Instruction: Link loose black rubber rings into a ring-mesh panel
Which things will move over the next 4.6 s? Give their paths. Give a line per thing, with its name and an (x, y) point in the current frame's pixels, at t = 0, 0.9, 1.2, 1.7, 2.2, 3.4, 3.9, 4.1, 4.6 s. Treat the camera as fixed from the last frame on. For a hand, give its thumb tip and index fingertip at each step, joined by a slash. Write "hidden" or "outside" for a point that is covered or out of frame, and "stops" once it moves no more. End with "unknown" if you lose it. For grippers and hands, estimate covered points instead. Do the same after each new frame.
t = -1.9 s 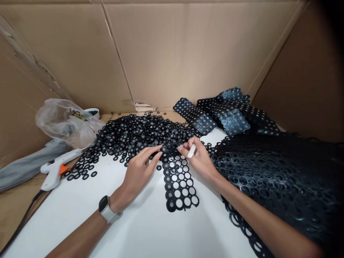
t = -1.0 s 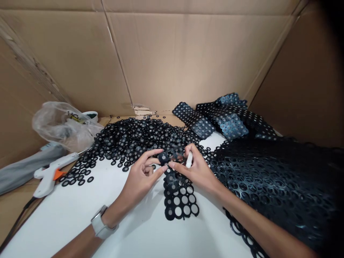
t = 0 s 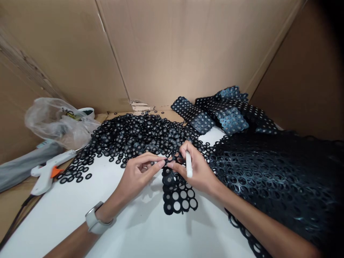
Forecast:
white pen-shaped tool: (189, 163) (187, 157) (190, 154) (186, 156) (187, 158) (188, 163) (192, 154) (191, 155) (186, 165)
right hand: (168, 163)/(185, 158) (170, 161)/(185, 155) (173, 156)/(187, 152) (167, 168)/(184, 154) (167, 167)/(184, 154) (168, 171)/(183, 157) (169, 157)/(190, 151) (168, 161)/(187, 153) (170, 172)/(182, 161)

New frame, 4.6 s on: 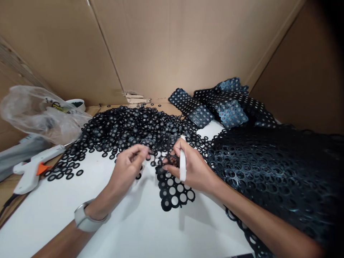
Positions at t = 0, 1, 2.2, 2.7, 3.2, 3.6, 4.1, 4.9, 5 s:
white pen-shaped tool: (183, 161) (181, 162) hidden (186, 155) (187, 142) (186, 148) (185, 154) (184, 148) (182, 150)
black ring-mesh strip with open holes: (171, 176) (171, 175) (173, 171) (173, 172) (179, 169) (178, 172) (177, 172) (175, 155) (173, 155)
left hand: (147, 146)/(146, 155) (159, 161)/(157, 165) (156, 151)/(144, 152) (151, 151)/(150, 165) (152, 150)/(153, 142) (161, 159)/(165, 151) (148, 145)/(150, 155) (163, 161)/(167, 150) (164, 162)/(167, 152)

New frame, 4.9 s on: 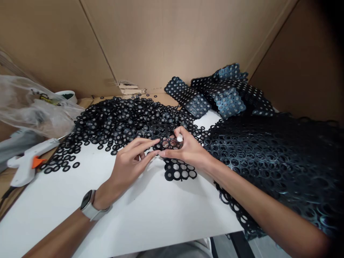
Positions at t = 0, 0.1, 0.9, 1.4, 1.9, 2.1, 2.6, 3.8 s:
white pen-shaped tool: (180, 138) (178, 141) (183, 136) (182, 145) (184, 135) (186, 135) (182, 142) (181, 138)
black ring-mesh strip with open holes: (170, 145) (169, 146) (170, 153) (166, 146) (170, 139) (169, 139) (166, 142) (160, 139)
left hand: (158, 151)/(162, 141) (159, 152)/(162, 142) (158, 150)/(158, 142) (149, 146)/(154, 149) (136, 135)/(137, 125) (153, 147)/(157, 135) (159, 155)/(163, 146) (148, 147)/(154, 138)
right hand: (159, 154)/(177, 138) (159, 157)/(176, 140) (160, 148)/(179, 137) (159, 158)/(176, 141) (165, 146)/(181, 135) (161, 146)/(181, 135) (160, 160)/(176, 141) (158, 158)/(175, 138)

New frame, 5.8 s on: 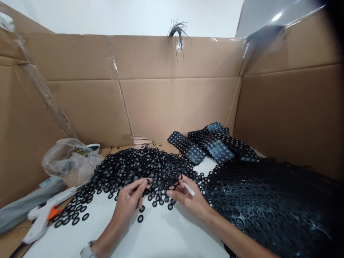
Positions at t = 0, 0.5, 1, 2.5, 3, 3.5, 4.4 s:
white pen-shaped tool: (189, 188) (186, 190) (186, 192) (186, 205) (184, 197) (182, 196) (197, 195)
black ring-mesh strip with open holes: (172, 179) (170, 182) (169, 184) (169, 187) (178, 174) (175, 179) (169, 179)
left hand: (149, 182)/(151, 182) (162, 197)/(164, 190) (160, 194)/(159, 190) (158, 201)/(163, 203) (135, 175)/(135, 167) (162, 200)/(167, 187) (157, 191)/(158, 182)
right hand: (167, 194)/(181, 191) (167, 193)/(180, 191) (165, 196)/(179, 192) (164, 203)/(178, 203) (174, 195)/(177, 188) (172, 198)/(175, 190) (179, 182)/(178, 198)

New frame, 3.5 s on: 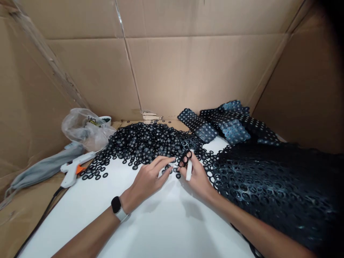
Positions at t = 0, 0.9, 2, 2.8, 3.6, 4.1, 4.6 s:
white pen-shaped tool: (189, 168) (205, 168) (202, 177) (194, 176) (213, 146) (304, 141) outside
black ring-mesh strip with open holes: (183, 153) (177, 152) (177, 149) (175, 154) (186, 146) (263, 168) (306, 165)
left hand: (170, 168)/(175, 158) (165, 161)/(166, 153) (163, 158)/(162, 154) (167, 169)/(175, 164) (166, 164)/(166, 152) (164, 161)/(165, 150) (164, 162)/(166, 153)
right hand: (179, 168)/(182, 162) (189, 155)/(185, 168) (184, 163)/(194, 184) (178, 165)/(184, 181) (187, 151)/(193, 165) (270, 164)/(284, 174) outside

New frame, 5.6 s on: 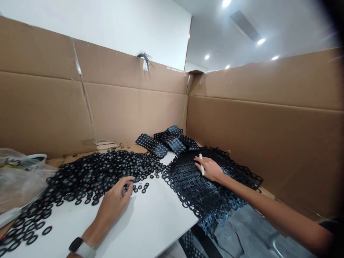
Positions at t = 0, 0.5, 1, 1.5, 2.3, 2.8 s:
white pen-shaped tool: (202, 165) (171, 140) (146, 136) (148, 137) (148, 132) (162, 92)
black rubber strip filled with rings: (152, 145) (152, 145) (147, 148) (146, 150) (144, 147) (137, 115)
left hand: (131, 185)/(133, 179) (132, 188)/(137, 187) unknown
right hand: (196, 164)/(193, 160) (165, 145)/(166, 141) (142, 139)/(143, 136) (143, 140)/(144, 137) (145, 137)/(146, 134) (144, 95)/(156, 89)

